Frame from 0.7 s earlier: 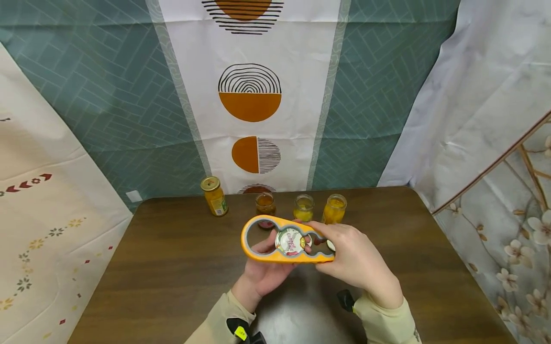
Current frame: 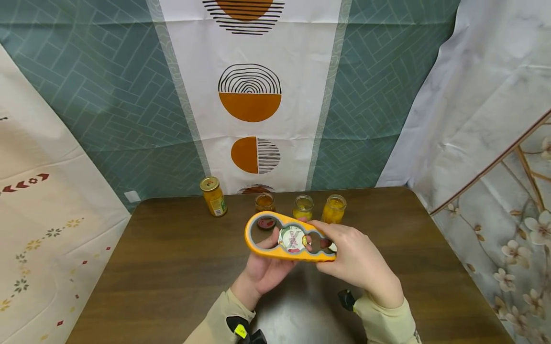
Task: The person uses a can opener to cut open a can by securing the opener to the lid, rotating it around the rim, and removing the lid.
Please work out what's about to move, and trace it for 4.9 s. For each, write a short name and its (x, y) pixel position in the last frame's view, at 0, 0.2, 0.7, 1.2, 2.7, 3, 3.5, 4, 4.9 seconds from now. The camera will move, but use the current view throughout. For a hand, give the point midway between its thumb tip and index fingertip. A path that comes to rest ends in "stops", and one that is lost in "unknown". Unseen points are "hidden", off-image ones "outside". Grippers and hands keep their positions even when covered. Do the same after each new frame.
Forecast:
orange and gray jar opener: (290, 239) (290, 239) (286, 237) (286, 239) (316, 202) (316, 203) (311, 204) stops
white printed jar lid: (292, 239) (292, 239) (289, 239) (285, 239) (266, 235) (267, 237) stops
left hand: (288, 226) (289, 225) (286, 222) (286, 225) (269, 232) (270, 234) (273, 239) stops
right hand: (312, 243) (311, 242) (308, 240) (307, 240) (332, 215) stops

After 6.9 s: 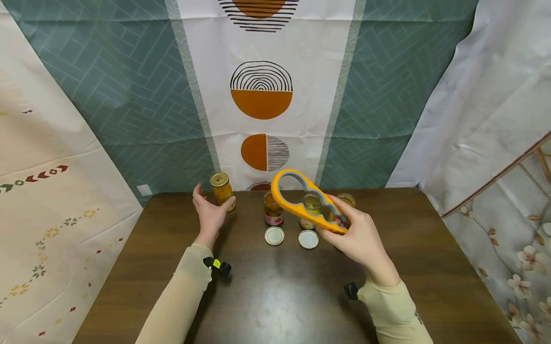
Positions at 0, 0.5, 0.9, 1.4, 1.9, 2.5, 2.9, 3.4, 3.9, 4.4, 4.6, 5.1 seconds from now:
orange and gray jar opener: (310, 202) (318, 201) (323, 202) (321, 204) (303, 217) (296, 230) (295, 229) (296, 230) (299, 234) (301, 242) stops
glass jar of yellow fruit with green label: (223, 193) (223, 192) (223, 192) (224, 206) (273, 231) (292, 247) (292, 247) (292, 249) (295, 255) (298, 263) (298, 265) (296, 268)
gold jar lid with white underside: (219, 179) (220, 180) (220, 181) (221, 194) (275, 216) (300, 229) (300, 227) (301, 228) (304, 233) (306, 239) (307, 240) (304, 244)
left hand: (214, 191) (227, 189) (226, 191) (231, 204) (283, 231) (304, 239) (303, 238) (305, 240) (304, 252) (308, 260) stops
right hand: (319, 215) (327, 215) (331, 216) (330, 218) (317, 229) (306, 237) (304, 236) (306, 238) (309, 242) (311, 248) stops

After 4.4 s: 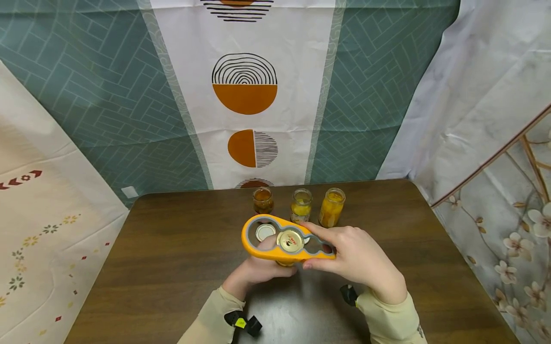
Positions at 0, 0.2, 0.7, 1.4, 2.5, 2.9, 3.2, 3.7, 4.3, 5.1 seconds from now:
orange and gray jar opener: (288, 241) (289, 241) (287, 244) (285, 249) (299, 212) stops
glass jar of yellow fruit with green label: (287, 262) (287, 263) (285, 267) (283, 272) (256, 235) (233, 218) (224, 214) (225, 214) (228, 211) (226, 206)
gold jar lid with white underside: (290, 241) (291, 241) (289, 245) (287, 249) (302, 215) stops
left hand: (297, 258) (297, 259) (296, 260) (294, 264) (269, 244) (241, 219) (230, 214) (230, 215) (232, 213) (227, 206)
right hand: (300, 246) (299, 248) (300, 251) (299, 256) (311, 228) stops

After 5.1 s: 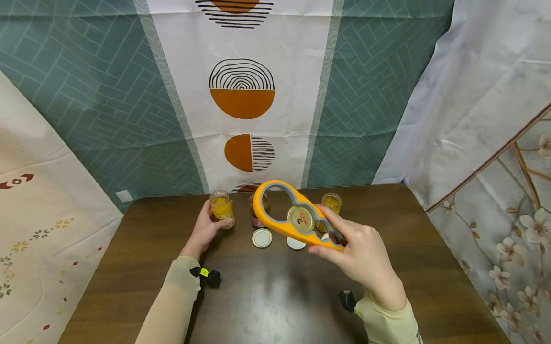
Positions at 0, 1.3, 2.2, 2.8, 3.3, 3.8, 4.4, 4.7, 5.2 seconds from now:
orange and gray jar opener: (298, 216) (300, 218) (298, 220) (293, 224) (287, 232) (286, 236) (288, 236) (289, 234) (315, 224)
gold jar lid with white underside: (300, 219) (302, 220) (300, 223) (295, 227) (291, 234) (290, 238) (290, 239) (272, 234) (223, 246)
left hand: (224, 210) (223, 208) (200, 204) (258, 213) (282, 226) (283, 230) (285, 233) (268, 230) (226, 243)
right hand: (310, 231) (311, 232) (311, 234) (305, 239) (301, 243) (301, 245) (302, 245) (303, 243) (328, 237)

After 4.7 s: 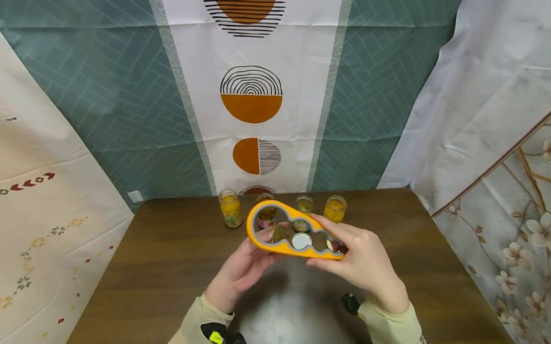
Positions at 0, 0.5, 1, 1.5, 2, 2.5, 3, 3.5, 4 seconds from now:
orange and gray jar opener: (295, 232) (321, 224) (324, 226) (322, 227) (322, 226) (372, 194) (396, 214) (394, 221) (392, 223)
gold jar lid with white underside: (279, 233) (230, 246) (231, 243) (236, 238) stops
left hand: (275, 230) (233, 242) (235, 241) (237, 236) (237, 236) (238, 237) (228, 232) (224, 232) (219, 231)
right hand: (309, 242) (333, 236) (336, 238) (332, 239) (334, 238) (375, 212) (397, 227) (399, 234) (397, 243)

